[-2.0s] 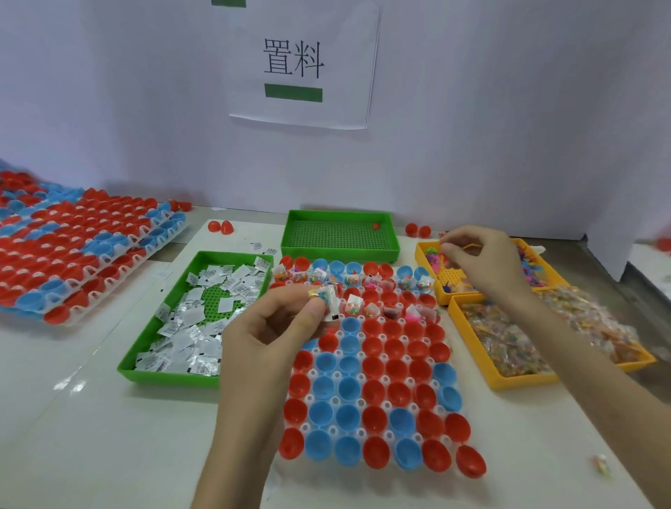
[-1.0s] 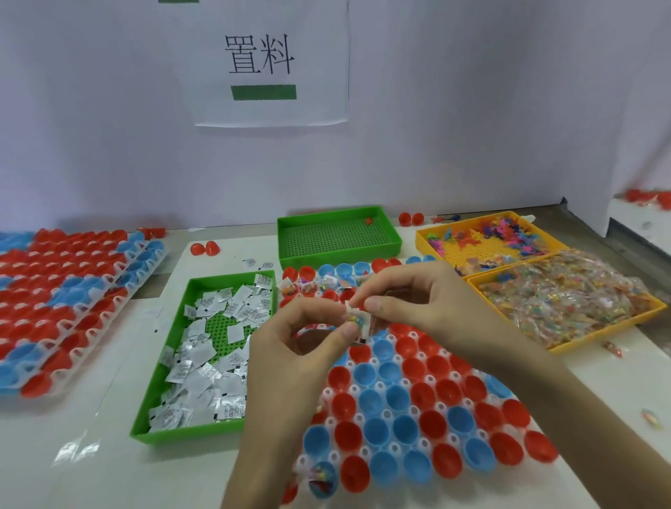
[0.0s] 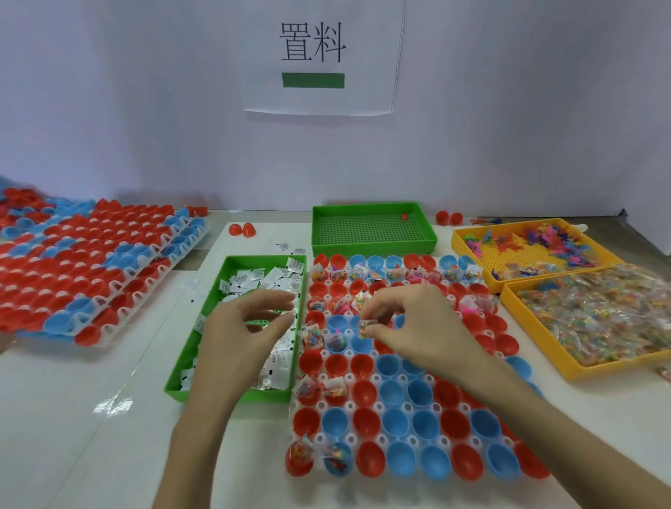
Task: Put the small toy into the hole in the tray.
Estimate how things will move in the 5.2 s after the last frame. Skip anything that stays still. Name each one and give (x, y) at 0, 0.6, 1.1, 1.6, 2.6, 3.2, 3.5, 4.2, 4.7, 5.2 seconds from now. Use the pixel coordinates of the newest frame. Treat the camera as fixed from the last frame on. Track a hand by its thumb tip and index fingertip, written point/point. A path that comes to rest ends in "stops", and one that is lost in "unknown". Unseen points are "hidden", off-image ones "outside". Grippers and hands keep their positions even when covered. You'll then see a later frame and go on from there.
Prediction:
small toy packet with white label: (367, 326) (359, 336) (361, 343) stops
pink toy with white label: hidden hidden hidden hidden (405, 332) (426, 357) (426, 365) (399, 366) (411, 367) (431, 377)
clear packet of colorful beads: hidden hidden hidden hidden hidden hidden hidden hidden (547, 288) (425, 329)
left hand: (293, 316)/(298, 296) (279, 343)/(285, 326) (274, 344)/(285, 330) (258, 319)/(261, 309) (388, 331)/(392, 326) (429, 382)/(418, 342) (419, 379)/(412, 346) (394, 384)/(386, 344) (409, 386)/(399, 348) (429, 389)/(422, 355)
right hand: (365, 329)/(362, 325) (359, 338)/(345, 328) (490, 238)/(480, 237) (481, 251)/(484, 249) (419, 341)/(413, 330) (421, 369)/(441, 367) (449, 355)/(453, 350) (559, 309)/(556, 305) (549, 302)/(553, 299) (436, 365)/(434, 355)

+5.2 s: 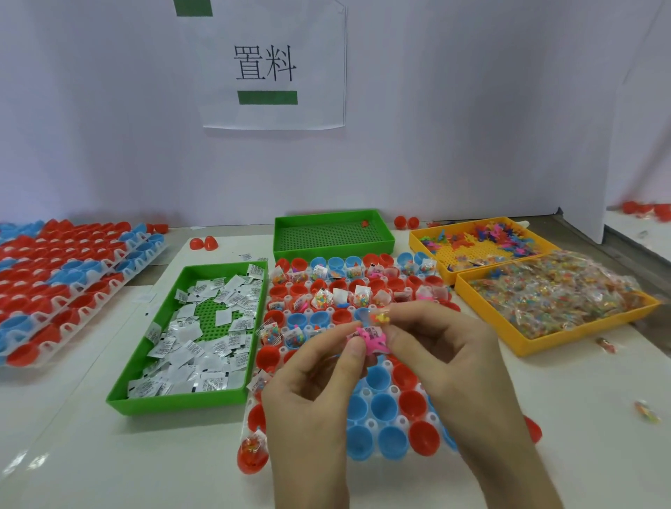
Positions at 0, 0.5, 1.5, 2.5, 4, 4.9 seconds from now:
pink toy with white label: (371, 339) (367, 341) (355, 305) (342, 333) stops
clear packet of colorful beads: (381, 316) (361, 381) stops
left hand: (368, 347)/(362, 319) (371, 350)/(364, 325) (241, 347)/(244, 330) (217, 356)/(217, 343) (220, 357)/(223, 345) (231, 354)/(236, 336)
right hand: (379, 331)/(372, 315) (387, 341)/(360, 333) (354, 303)/(356, 307) (330, 327)/(356, 341) (331, 332)/(338, 334) (343, 389)/(356, 377)

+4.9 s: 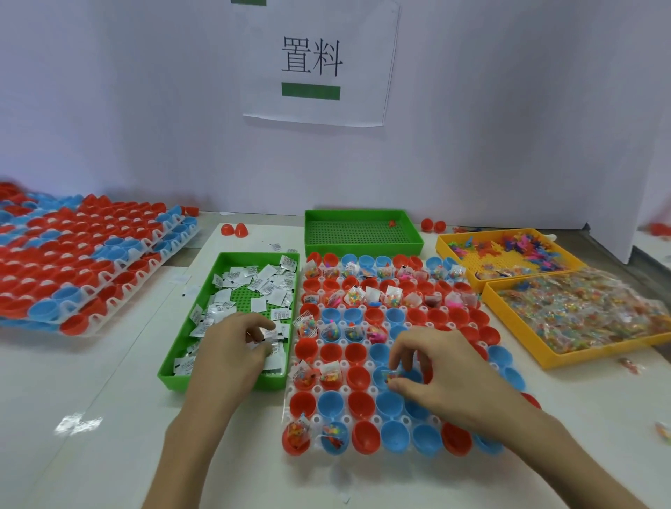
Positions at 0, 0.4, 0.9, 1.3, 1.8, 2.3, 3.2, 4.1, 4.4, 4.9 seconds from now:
clear packet of colorful beads: (394, 376) (413, 368) (435, 364) (445, 372) (437, 363) (410, 242) (404, 213) (405, 226) (414, 223) (407, 216)
left hand: (269, 341)/(274, 324) (262, 337)/(268, 313) (265, 335)/(273, 316) (258, 338)/(275, 316) (245, 317)/(254, 301) (413, 234)/(415, 224) (406, 207)/(405, 189) (408, 221)/(408, 205) (418, 215)/(413, 204) (408, 213)/(400, 206)
right hand: (381, 385)/(395, 375) (407, 378)/(424, 373) (433, 377)/(452, 374) (440, 381)/(461, 380) (430, 376)/(451, 368) (415, 241)/(423, 239) (469, 269)/(455, 260) (472, 257)/(466, 252) (442, 205)/(434, 199) (413, 217)/(405, 207)

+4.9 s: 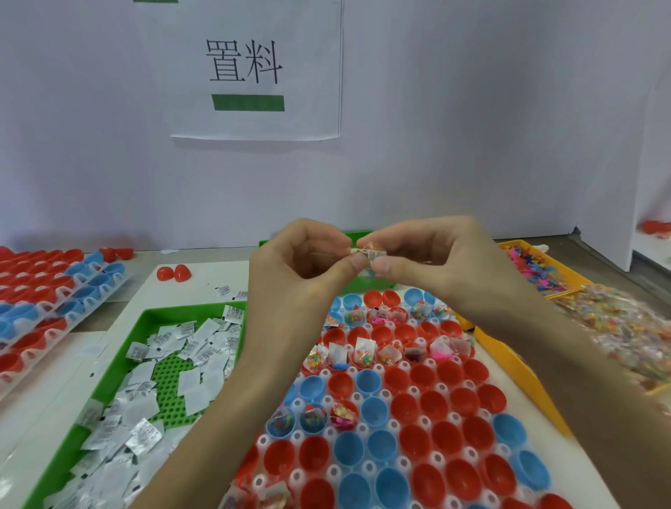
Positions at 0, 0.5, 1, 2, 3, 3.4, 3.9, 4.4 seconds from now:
clear packet of colorful beads: (367, 255) (365, 361) (366, 409) (368, 410) (377, 416) stops
bead packet with white label: hidden hidden hidden hidden hidden hidden (565, 345) (437, 507)
left hand: (365, 254)/(352, 246) (265, 340)/(270, 336) (200, 365)/(208, 364) (206, 395)/(210, 376) (198, 375)/(201, 376) (195, 369)/(199, 358) (264, 372)/(262, 359) (423, 493)/(422, 452)
right hand: (372, 260)/(360, 246) (370, 361)/(363, 354) (365, 399)/(352, 404) (365, 417)/(359, 407) (541, 346)/(538, 342) (543, 328)/(551, 323) (559, 339)/(558, 327) (439, 477)/(462, 451)

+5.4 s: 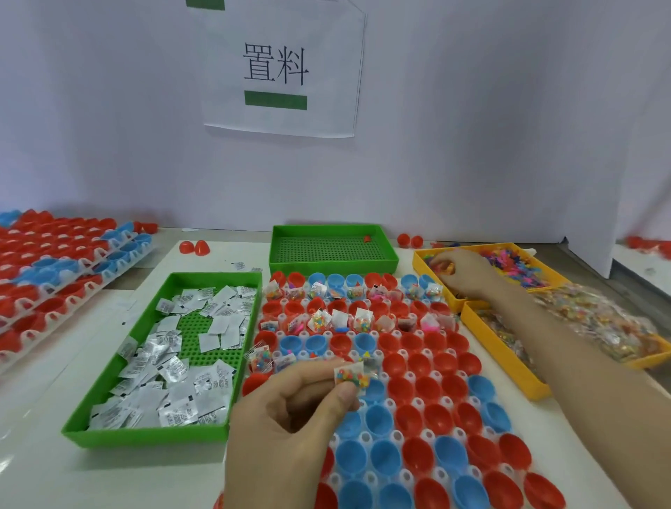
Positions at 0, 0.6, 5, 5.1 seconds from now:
bead packet with white label: (352, 376) (360, 366) (397, 360) (397, 360)
small orange toy: (446, 267) (440, 252) hidden hidden
left hand: (358, 403)/(360, 368) (364, 397)/(371, 366) (208, 340)/(220, 333) (207, 346)/(224, 337)
right hand: (433, 274)/(429, 268) (443, 254)/(440, 264) (416, 314)/(411, 307) (456, 276)/(446, 274)

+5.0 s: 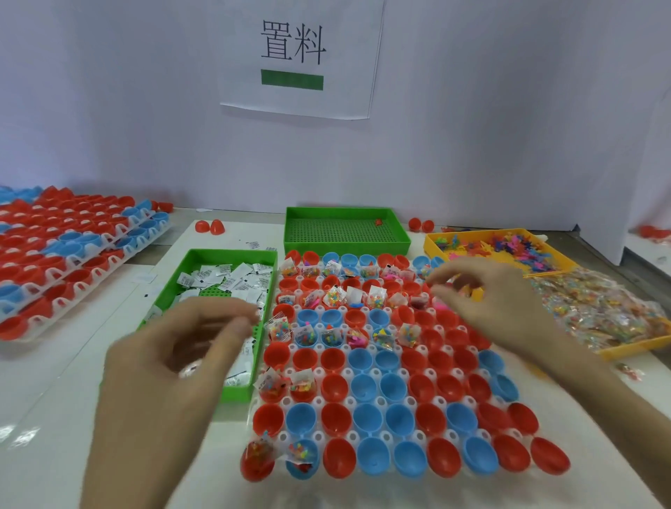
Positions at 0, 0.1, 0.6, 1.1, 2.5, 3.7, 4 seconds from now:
pink toy with white label: hidden (455, 258) (455, 254) (466, 243) (366, 330) (425, 339) (418, 342)
left hand: (234, 306)/(244, 301) (232, 312)/(249, 303) (237, 326)/(243, 325) (208, 303)/(227, 291) (371, 352)/(354, 324) (443, 355)/(427, 346) (445, 357)/(416, 347)
right hand: (430, 290)/(426, 283) (470, 255)/(461, 252) (456, 258)/(462, 244) (469, 242)/(471, 244) (370, 342)/(372, 319) (434, 322)/(434, 324) (430, 327)/(421, 322)

